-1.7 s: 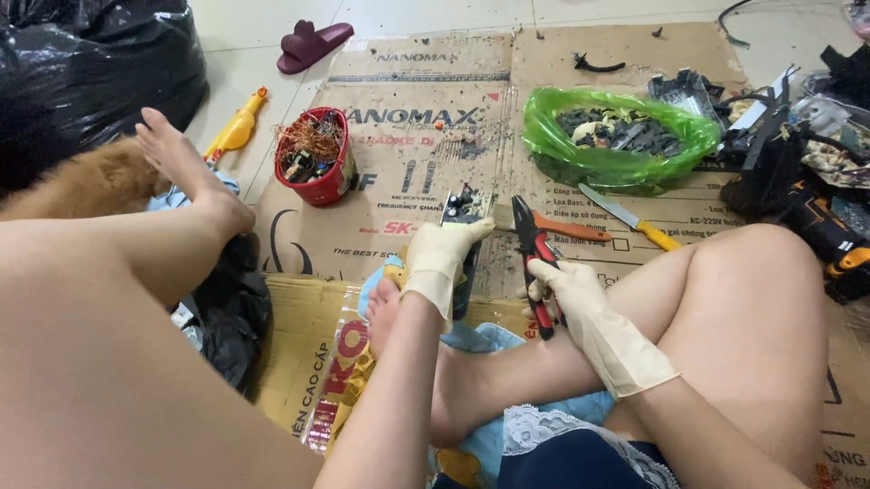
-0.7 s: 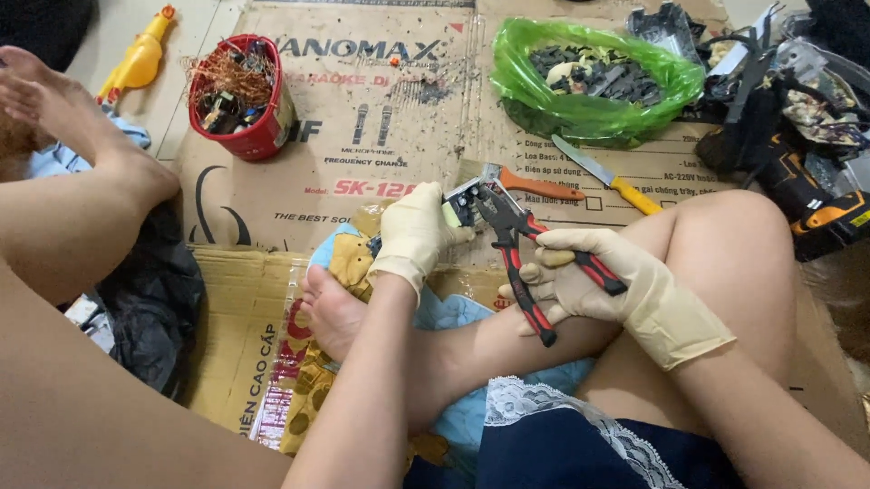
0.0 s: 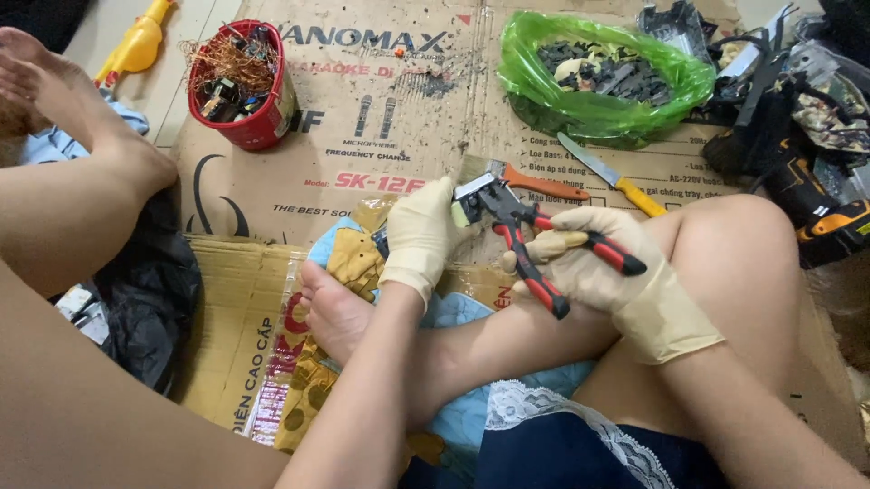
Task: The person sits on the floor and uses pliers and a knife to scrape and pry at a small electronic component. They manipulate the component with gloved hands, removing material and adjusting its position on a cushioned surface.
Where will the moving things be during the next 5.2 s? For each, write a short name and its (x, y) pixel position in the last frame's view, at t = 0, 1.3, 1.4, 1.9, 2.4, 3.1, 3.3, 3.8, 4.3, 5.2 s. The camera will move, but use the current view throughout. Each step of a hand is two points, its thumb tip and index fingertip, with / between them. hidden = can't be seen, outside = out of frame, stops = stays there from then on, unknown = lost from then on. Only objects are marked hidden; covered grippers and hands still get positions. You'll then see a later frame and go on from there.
small black circuit board: (454, 212) (444, 210) (443, 214) (442, 228) (443, 221) stops
red and black pliers: (541, 235) (527, 230) (524, 220) (569, 194) (534, 231) (520, 225) (517, 225) (518, 222) (516, 218) (526, 198)
left hand: (482, 229)/(451, 203) (472, 223)/(440, 203) (469, 223)/(439, 203) (478, 237)/(432, 198) (466, 148)/(469, 166) (447, 197)/(451, 201) (450, 193)/(451, 195) (447, 198)/(447, 204) (424, 183)/(424, 193) (287, 95)/(229, 47)
right hand: (555, 209)/(541, 213) (542, 277)/(537, 260) (551, 260)/(550, 228) (599, 235)/(603, 191) (556, 262)/(558, 230) (543, 251)/(528, 216) (538, 252)/(525, 217) (543, 252)/(528, 216) (543, 255)/(527, 198) (533, 229)/(530, 187)

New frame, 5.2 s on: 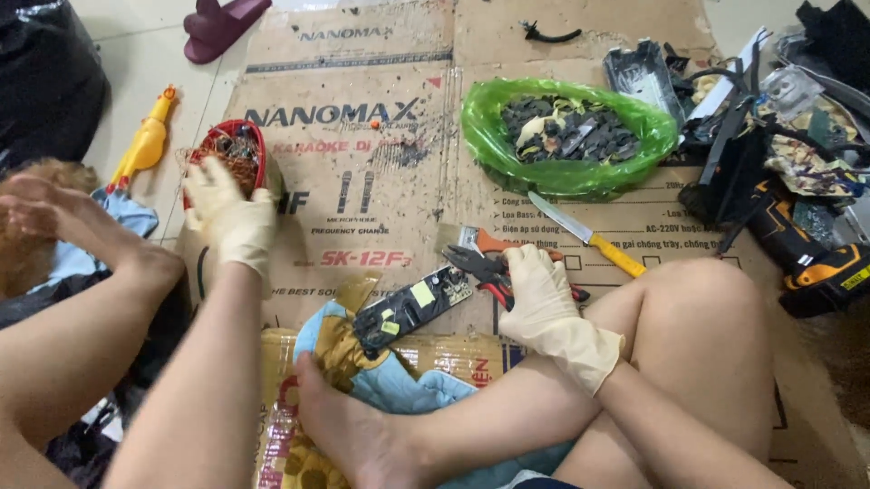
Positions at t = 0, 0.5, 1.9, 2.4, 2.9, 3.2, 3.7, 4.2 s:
small black circuit board: (413, 307) (412, 304) (425, 294) (419, 284) (435, 294) (421, 299) (424, 303) (415, 305)
red and black pliers: (500, 276) (498, 284) (505, 284) (513, 281) (512, 290) (499, 293) (496, 295) (492, 335)
left hand: (266, 191)/(207, 159) (439, 274)/(423, 252) (448, 322)/(437, 254) (437, 303)/(434, 251) (435, 289)/(411, 282) (400, 283)/(390, 304) (404, 284)/(400, 306) (395, 288)/(391, 299)
right hand: (510, 308)/(504, 263) (509, 315)/(507, 267) (489, 302)/(505, 269) (528, 300)/(518, 269) (514, 314)/(517, 307) (506, 320)/(517, 314) (505, 308)/(519, 307) (498, 313)/(519, 316)

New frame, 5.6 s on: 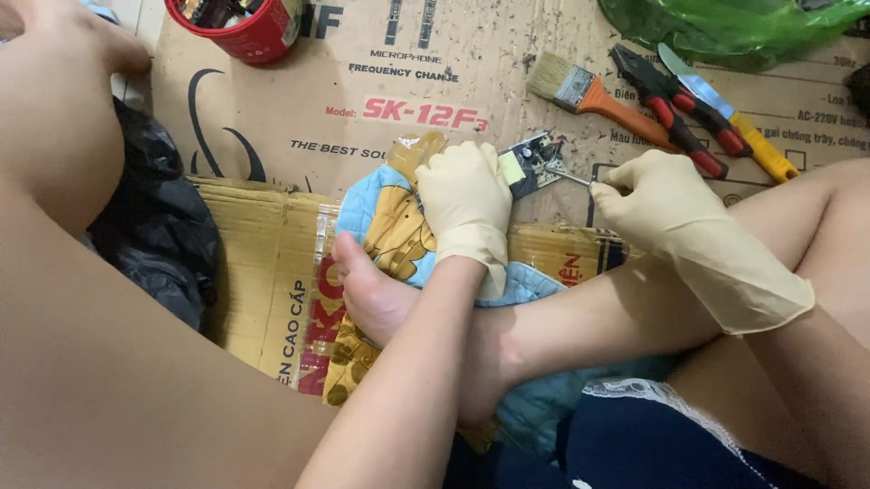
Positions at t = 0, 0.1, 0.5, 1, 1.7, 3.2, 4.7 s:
wooden-handled screwdriver: (602, 189) (603, 182) (582, 181) (554, 202) (588, 172) (587, 166) (593, 151)
right hand: (607, 194)/(610, 185) (603, 189)/(608, 184) (578, 183)/(582, 199) (548, 205)/(549, 225) (588, 173)/(596, 181) (590, 170)/(598, 169) (603, 155)/(628, 176)

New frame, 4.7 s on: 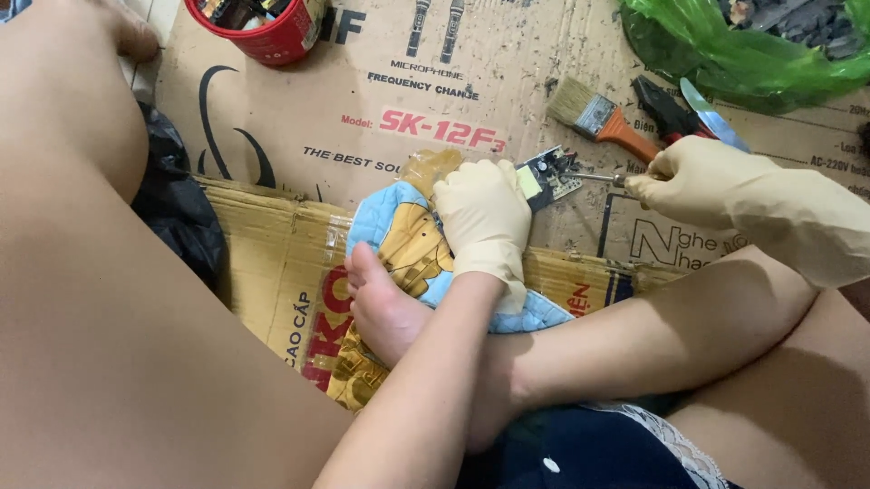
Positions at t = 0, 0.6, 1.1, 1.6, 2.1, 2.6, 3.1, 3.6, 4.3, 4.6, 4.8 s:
small black circuit board: (530, 183) (534, 186) (532, 188) (535, 184) (544, 181) (538, 187) (541, 184) (537, 185) (549, 210) (556, 207) (553, 200)
wooden-handled screwdriver: (620, 181) (625, 192) (594, 219) (579, 217) (591, 206) (683, 179) (629, 194) (585, 213) (735, 149) (700, 204) (697, 213)
left hand: (508, 172)/(497, 185) (511, 170)/(497, 184) (513, 165)/(494, 183) (511, 166)/(497, 184) (513, 172)/(499, 188) (518, 171)/(506, 187) (517, 170)/(505, 186) (519, 160)/(504, 178) (522, 172)/(509, 189) stops
right hand: (631, 186)/(652, 207) (629, 203)/(652, 215) (581, 226)/(606, 247) (570, 226)/(585, 252) (586, 211)/(584, 239) (675, 178)/(686, 212) (626, 198)/(648, 219) (577, 212)/(593, 240) (725, 151)/(742, 173) (685, 201)/(698, 205) (754, 186)/(757, 181)

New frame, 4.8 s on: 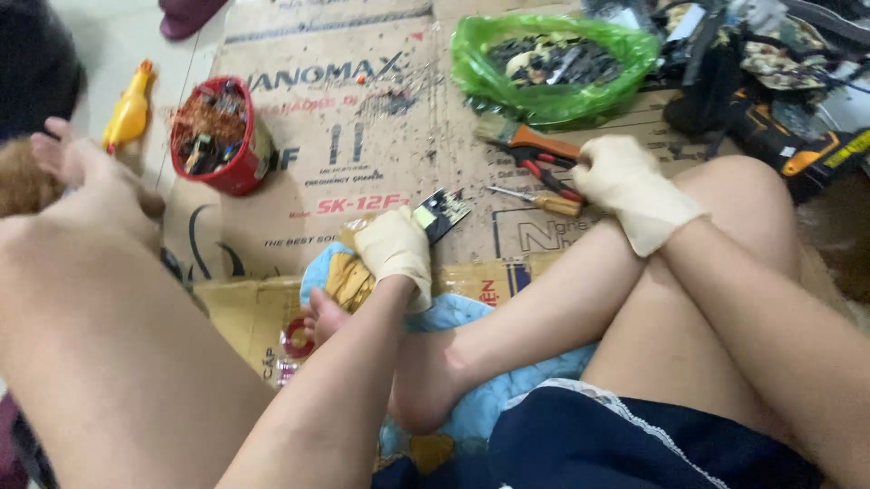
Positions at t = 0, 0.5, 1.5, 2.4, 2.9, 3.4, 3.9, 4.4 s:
small black circuit board: (427, 220) (431, 215) (374, 258) stops
small dark electronic component: hidden hidden (477, 198) (472, 236) (473, 233) (474, 227) (449, 229) (440, 229)
left hand: (407, 208)/(407, 231) (405, 206)/(406, 232) (464, 199)/(470, 203) (473, 233)/(462, 230) (467, 236)/(465, 240) (469, 227)/(468, 225) (443, 225)/(450, 221) (436, 225)/(432, 212)
right hand: (580, 176)/(587, 174) (636, 144)/(641, 145) (483, 183)/(484, 196) (478, 210)/(476, 229) (480, 201)/(477, 235) (471, 197)/(472, 234) (595, 163)/(597, 160) (561, 145)/(574, 143)

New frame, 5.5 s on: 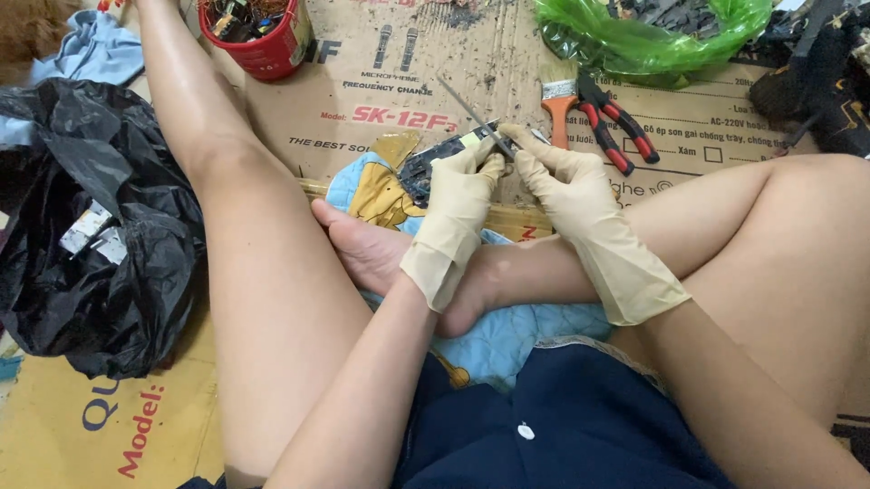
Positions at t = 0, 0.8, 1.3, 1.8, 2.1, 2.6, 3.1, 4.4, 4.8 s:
yellow-handled knife: (498, 139) (499, 143) (498, 138) (614, 81) (683, 0) (485, 124) (493, 125) (492, 145) (497, 141)
small dark electronic component: (499, 149) (503, 151) (501, 152) (497, 140) (493, 134) (486, 125) (493, 132) (489, 147) (488, 143)
left hand: (506, 158)/(500, 142) (508, 155)/(494, 145) (505, 162)/(496, 147) (491, 150)/(501, 138) (480, 142)/(494, 132) (484, 136)/(484, 130) (493, 133)/(495, 133) (488, 157)/(484, 137) (489, 150)/(483, 133)
right hand: (516, 151)/(514, 126) (518, 158)/(516, 134) (511, 155)/(515, 142) (626, 42)/(606, 72) outside (497, 142)/(496, 123) (512, 142)/(507, 132) (500, 152)/(507, 145) (498, 159)/(509, 139)

